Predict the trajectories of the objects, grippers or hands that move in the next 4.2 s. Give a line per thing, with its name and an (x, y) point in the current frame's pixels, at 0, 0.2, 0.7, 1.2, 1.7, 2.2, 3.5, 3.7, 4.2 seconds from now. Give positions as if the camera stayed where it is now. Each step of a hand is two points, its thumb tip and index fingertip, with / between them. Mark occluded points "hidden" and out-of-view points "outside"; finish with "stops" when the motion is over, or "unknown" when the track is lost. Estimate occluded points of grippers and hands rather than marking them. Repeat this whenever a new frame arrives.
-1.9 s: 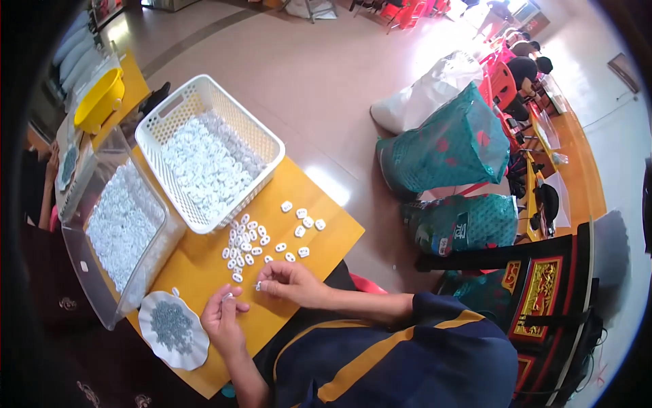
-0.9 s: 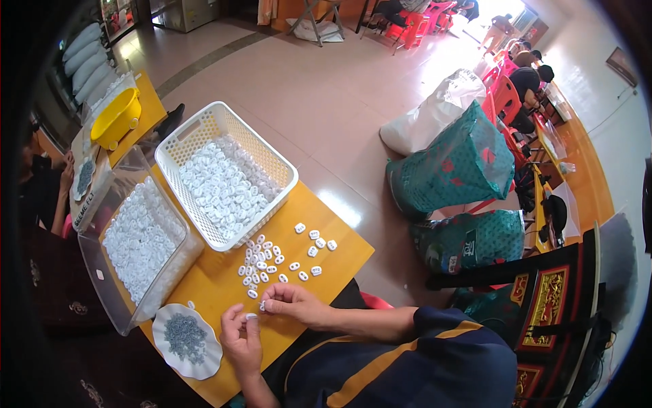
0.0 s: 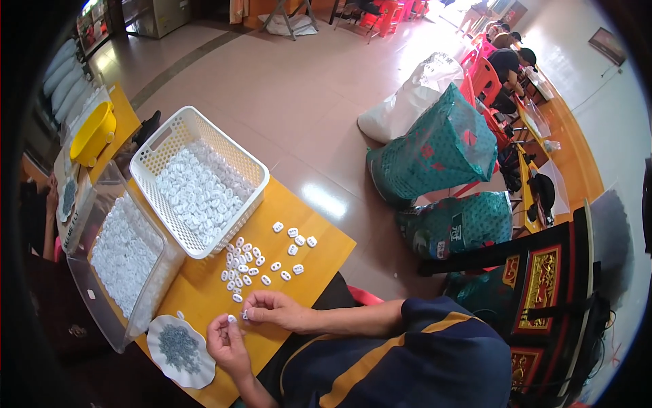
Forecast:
white plastic cord-lock shell: (231, 318) (225, 324) (235, 321) (240, 317) (242, 319) (245, 320) (246, 316) stops
left hand: (231, 321)/(226, 316) (227, 328)/(222, 321) (239, 323)/(234, 316) (243, 320)/(240, 314) (246, 321)/(241, 314) (245, 323)/(239, 317) (252, 316)/(243, 305) (251, 315)/(243, 305) (253, 320)/(246, 310)

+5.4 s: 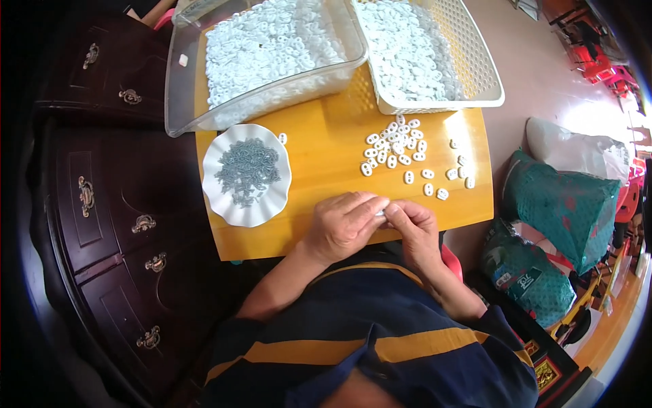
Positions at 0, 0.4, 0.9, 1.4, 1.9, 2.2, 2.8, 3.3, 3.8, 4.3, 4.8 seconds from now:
white plastic cord-lock shell: (380, 213) (426, 196) (467, 192) stops
white plastic cord-lock insert: (382, 213) (426, 196) (467, 192) (463, 193) hidden hidden hidden hidden hidden hidden hidden
white plastic cord-lock insert: hidden hidden hidden hidden hidden hidden hidden (379, 174) (379, 199) (375, 194) (374, 196)
left hand: (379, 216)/(384, 200) (344, 199)/(337, 174) (294, 200)/(287, 176) (361, 174)/(366, 164) (368, 169)/(368, 166) (367, 168)/(362, 167) (360, 181)/(356, 178) (365, 198)/(371, 188) (358, 193)/(360, 190) (364, 191)/(366, 189) (364, 190)/(366, 191)
right hand: (390, 207)/(380, 211) (436, 191)/(426, 200) (473, 188)/(470, 196) (471, 188)/(477, 190) (393, 176)/(396, 171) (388, 169)/(389, 164) (392, 169)/(399, 167) (386, 177)/(394, 175) (381, 201)/(382, 195) (380, 199)/(379, 192) (376, 198)/(376, 193)

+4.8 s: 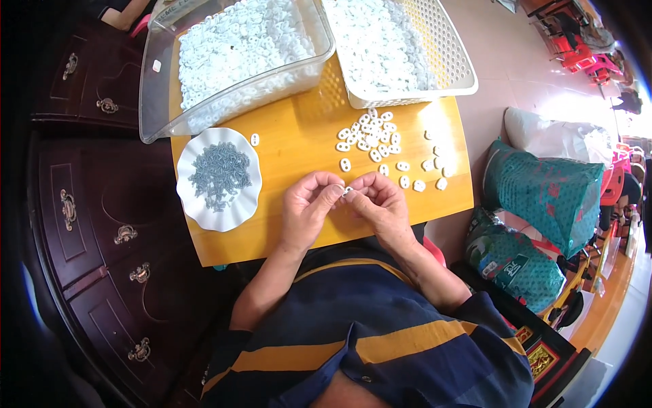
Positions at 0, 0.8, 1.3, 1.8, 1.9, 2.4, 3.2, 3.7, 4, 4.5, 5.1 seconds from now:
white plastic cord-lock insert: (348, 191) (348, 193) (348, 194) (347, 194) (346, 194) (361, 193) (448, 177) (426, 180) (397, 173) (384, 165) (378, 180)
white plastic cord-lock shell: (404, 182) (404, 182) (404, 182) (404, 182) (404, 182) (404, 182) (396, 186) (392, 189) (390, 208) (385, 208) (351, 180)
left hand: (338, 186)/(341, 186) (337, 189)/(339, 190) (338, 189)/(338, 190) (339, 193)/(338, 195) (340, 193)/(339, 195) (354, 193)/(353, 189) (403, 189)/(408, 180) (390, 192)/(388, 188) (384, 208)/(387, 202) (386, 213)/(387, 206) (347, 181)/(348, 168)
right hand: (351, 193)/(351, 188) (352, 194)/(351, 189) (351, 194)/(352, 189) (349, 197)/(352, 193) (350, 197)/(352, 194) (362, 197)/(364, 192) (448, 184)/(448, 172) (430, 183)/(428, 172) (400, 176)/(399, 166) (389, 168)/(388, 160) (383, 183)/(382, 175)

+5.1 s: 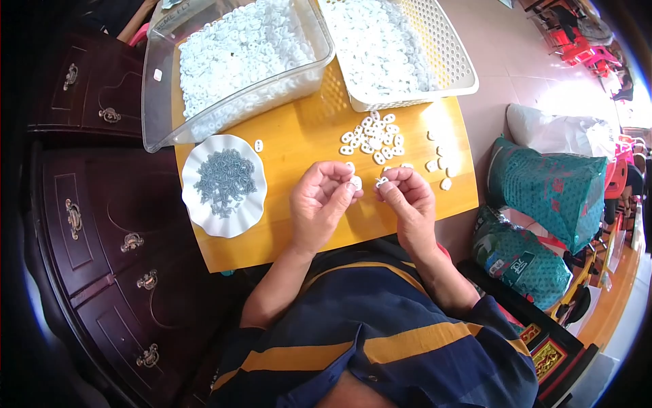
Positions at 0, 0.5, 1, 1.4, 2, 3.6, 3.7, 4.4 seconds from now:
white plastic cord-lock insert: (382, 183) (374, 188) (371, 191) (367, 191) (366, 192) (359, 196) (359, 196) (442, 183)
white plastic cord-lock shell: (356, 184) (359, 185) (364, 187) (366, 189) (366, 191) (358, 196) (358, 196) (442, 183)
left hand: (351, 185)/(352, 171) (352, 187)/(354, 177) (356, 188)/(359, 180) (360, 190)/(365, 182) (363, 199)/(374, 173) (362, 202)/(365, 187) (361, 202)/(364, 187) (369, 195)/(370, 177)
right hand: (387, 185)/(386, 177) (377, 191)/(377, 185) (373, 195)/(374, 189) (369, 196)/(366, 192) (374, 187)/(368, 188) (370, 192)/(362, 198) (369, 193)/(363, 199) (448, 180)/(454, 183)

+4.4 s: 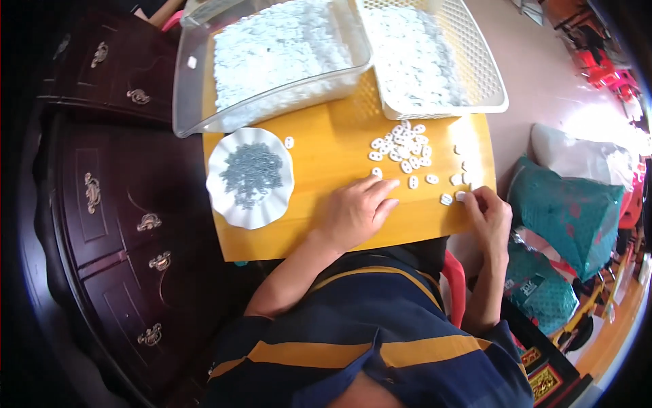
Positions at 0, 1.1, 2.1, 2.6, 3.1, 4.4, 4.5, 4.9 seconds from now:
left hand: (390, 201)/(393, 183) (362, 174)/(363, 157) (255, 189)/(249, 175) (257, 185)/(253, 177) (255, 182)/(252, 180) (401, 167)/(400, 164) (404, 163)/(403, 161) (400, 160)/(399, 157)
right hand: (467, 193)/(473, 197) (415, 174)/(416, 169) (411, 148)/(409, 139) (390, 155)/(389, 151) (411, 155)/(410, 147) (425, 196)/(426, 187) (420, 203)/(420, 193) (407, 205)/(408, 197)

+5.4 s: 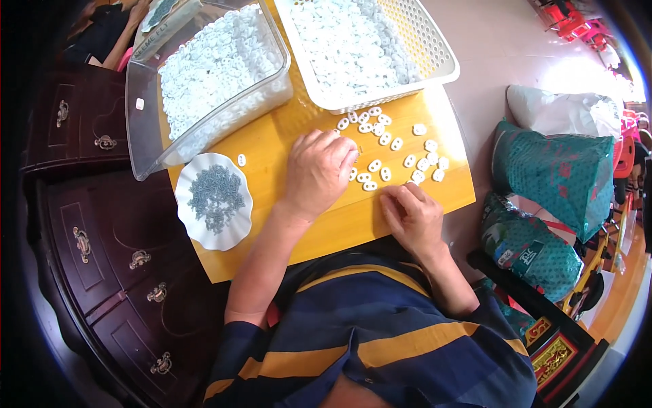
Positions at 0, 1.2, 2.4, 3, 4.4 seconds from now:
left hand: (352, 153)/(350, 153) (211, 231)/(209, 230) (223, 215)/(221, 216) (223, 216)/(222, 217) (256, 232)/(253, 232)
right hand: (389, 199)/(390, 193) (316, 221)/(314, 219) (289, 235)/(289, 232) (288, 232)/(287, 228) (273, 227)/(272, 226)

